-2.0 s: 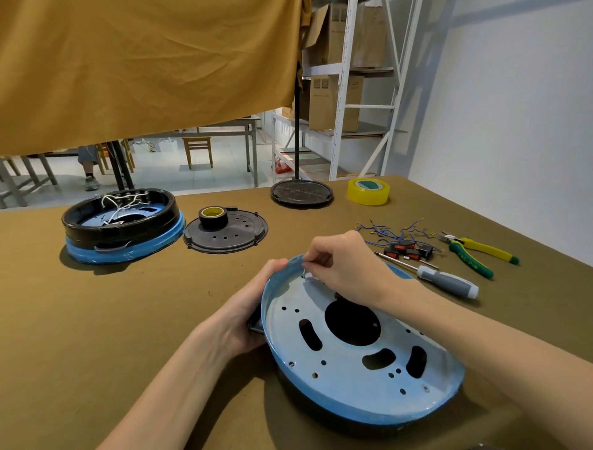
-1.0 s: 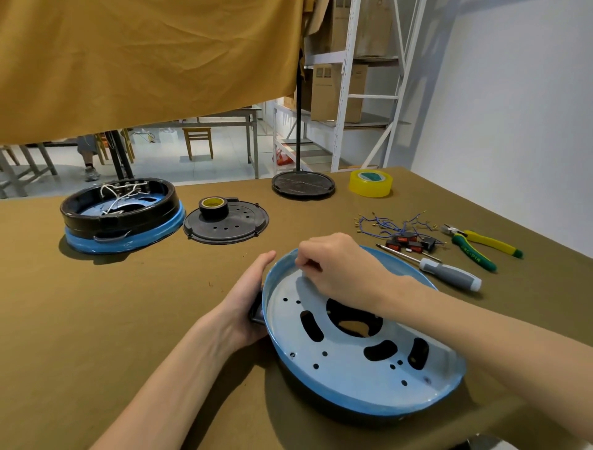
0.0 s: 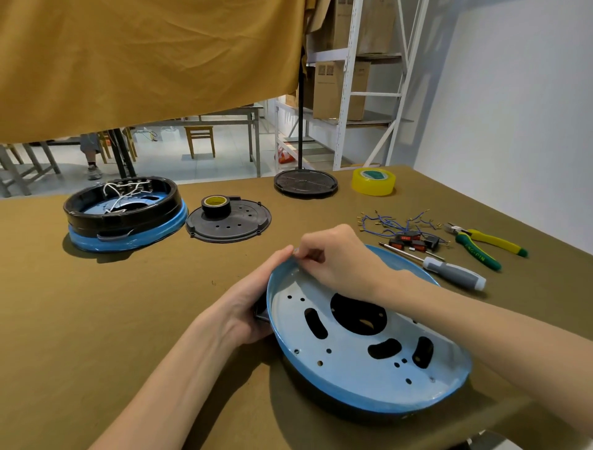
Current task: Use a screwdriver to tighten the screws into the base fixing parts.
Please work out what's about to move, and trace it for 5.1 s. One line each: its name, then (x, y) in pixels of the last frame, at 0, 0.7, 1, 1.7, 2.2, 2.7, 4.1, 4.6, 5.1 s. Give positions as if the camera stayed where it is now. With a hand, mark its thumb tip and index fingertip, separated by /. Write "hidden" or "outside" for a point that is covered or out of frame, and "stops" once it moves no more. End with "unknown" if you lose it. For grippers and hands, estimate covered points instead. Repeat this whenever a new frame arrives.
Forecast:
small metal screw: (310, 264) (309, 264) (337, 224) (320, 233) (318, 236) (311, 251) (307, 259) stops
left hand: (301, 249)/(310, 281) (293, 288)/(296, 298) (285, 290)/(291, 296) (279, 279)/(286, 282) (297, 237)/(304, 275) (297, 249)/(307, 276) (295, 267)/(303, 283) stops
right hand: (302, 258)/(300, 260) (313, 251)/(312, 250) (342, 213)/(342, 211) (326, 224)/(328, 215) (325, 229)/(321, 225) (318, 240)/(312, 236) (313, 251)/(317, 249) (312, 250)/(317, 249) (305, 255)/(304, 257)

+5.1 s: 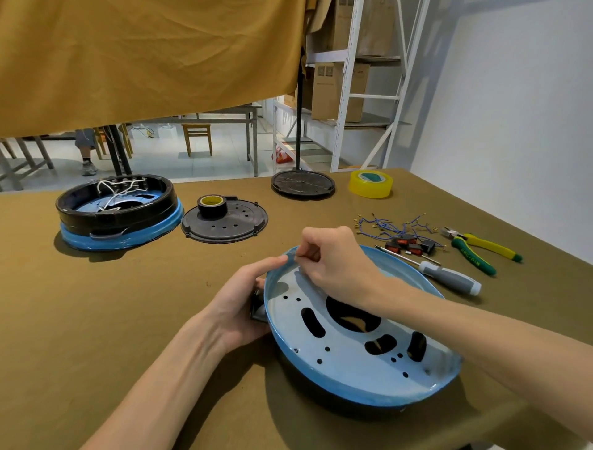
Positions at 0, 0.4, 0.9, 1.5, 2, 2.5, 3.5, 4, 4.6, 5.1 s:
left hand: (293, 266)/(300, 285) (294, 262)/(305, 286) (291, 256)/(304, 285) (294, 258)/(306, 285) (293, 259)/(305, 283) (293, 260)/(304, 285) (295, 259)/(306, 280) (291, 253)/(306, 280) (288, 246)/(308, 269) (289, 246)/(308, 269)
right hand: (302, 258)/(301, 260) (311, 255)/(314, 256) (302, 255)/(297, 255) (301, 258)/(297, 257) (304, 260)/(302, 262) (299, 262)/(304, 263) (301, 258)/(306, 265) (293, 253)/(307, 256) stops

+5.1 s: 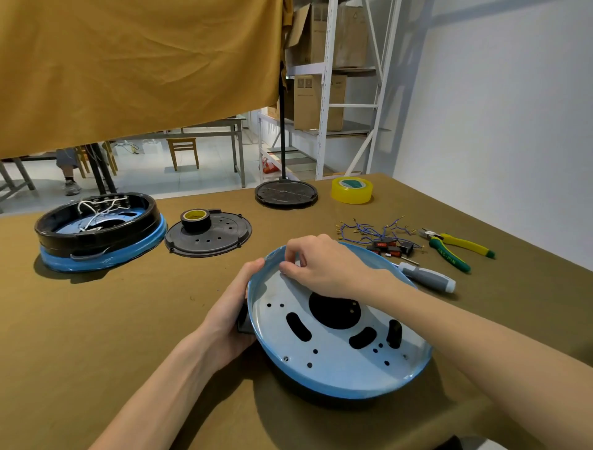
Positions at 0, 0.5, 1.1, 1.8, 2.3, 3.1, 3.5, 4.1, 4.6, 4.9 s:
blue round metal base with black underside: (338, 321) (317, 293) (320, 294) (332, 301) stops
gray and white screwdriver: (416, 273) (398, 266) (360, 218) (301, 189) (293, 193) (292, 195) (279, 199) (290, 200) stops
small metal screw: hidden hidden hidden (277, 257) (277, 257) (274, 261) (273, 264) stops
left hand: (267, 256)/(287, 277) (254, 258)/(276, 272) (259, 263)/(278, 282) (265, 264)/(285, 300) (267, 262)/(287, 297) (266, 265)/(282, 297) (266, 265)/(283, 298) (265, 267)/(282, 301) (267, 267)/(281, 298) (267, 267)/(279, 296)
right hand: (278, 262)/(286, 264) (393, 263)/(406, 257) (354, 215)/(367, 206) (294, 158)/(306, 153) (281, 165)/(294, 155) (281, 166)/(296, 155) (264, 163)/(271, 155) (276, 174)/(285, 171) (272, 165)/(292, 173) (269, 167)/(289, 174)

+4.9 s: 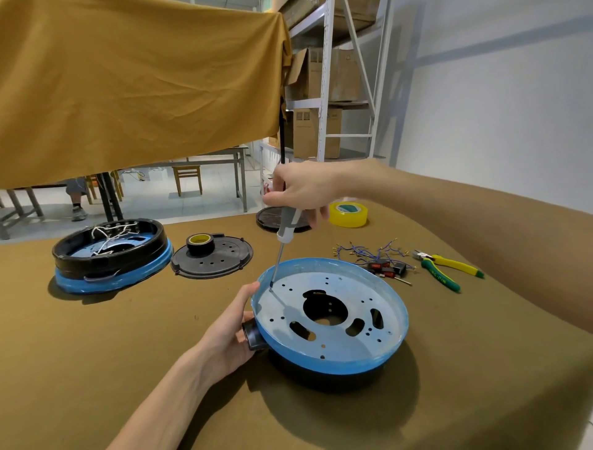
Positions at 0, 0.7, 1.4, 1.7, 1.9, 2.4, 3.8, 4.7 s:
blue round metal base with black underside: (329, 320) (338, 324) (346, 331) (345, 331) (346, 331) (346, 332) (348, 330) (365, 338)
gray and white screwdriver: (286, 229) (287, 232) (290, 236) (291, 236) (295, 238) (295, 239) (287, 233) (300, 239)
small metal screw: (271, 286) (275, 291) (282, 296) (281, 295) (281, 296) (281, 296) (283, 295) (291, 303)
left hand: (266, 286)/(278, 315) (272, 292)/(278, 319) (280, 300)/(277, 324) (280, 300)/(280, 322) (279, 299)/(280, 321) (280, 298)/(281, 321) (282, 295)/(280, 320) (289, 298)/(289, 328)
right hand: (269, 196)/(286, 201) (275, 208)/(278, 195) (270, 211)/(281, 199) (276, 211)/(282, 204) (275, 207)/(288, 204) (278, 209)/(283, 202) (276, 211)/(275, 197) (285, 216)/(285, 206)

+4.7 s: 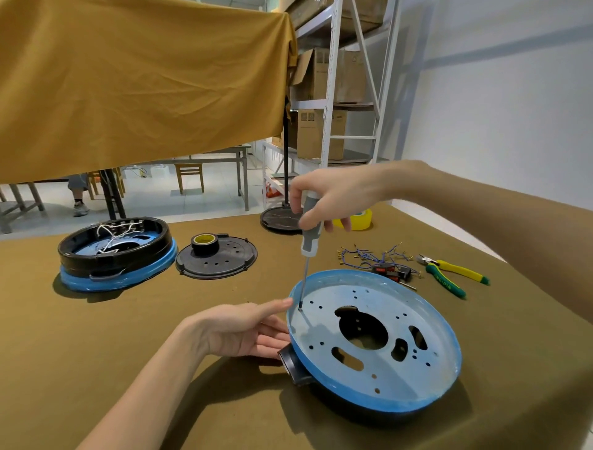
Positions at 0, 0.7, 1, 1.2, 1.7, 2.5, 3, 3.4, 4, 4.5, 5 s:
right hand: (295, 220)/(295, 210) (295, 216)/(296, 204) (294, 210)/(302, 199) (308, 219)/(301, 198) (303, 215)/(301, 197) (307, 214)/(304, 199) (311, 221)/(305, 200) (296, 216)/(298, 198) (299, 221)/(304, 205) (301, 215)/(307, 204) (307, 223)/(317, 211)

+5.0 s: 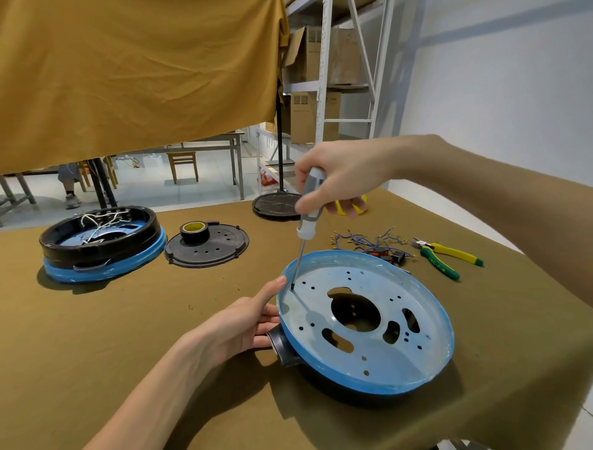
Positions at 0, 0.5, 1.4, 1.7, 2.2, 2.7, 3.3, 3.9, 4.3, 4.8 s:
right hand: (295, 205)/(306, 193) (301, 209)/(292, 181) (295, 210)/(293, 193) (282, 198)/(302, 193) (292, 206)/(291, 188) (295, 203)/(304, 190) (297, 213)/(304, 197) (287, 204)/(307, 199) (303, 215)/(304, 196) (287, 200)/(309, 201)

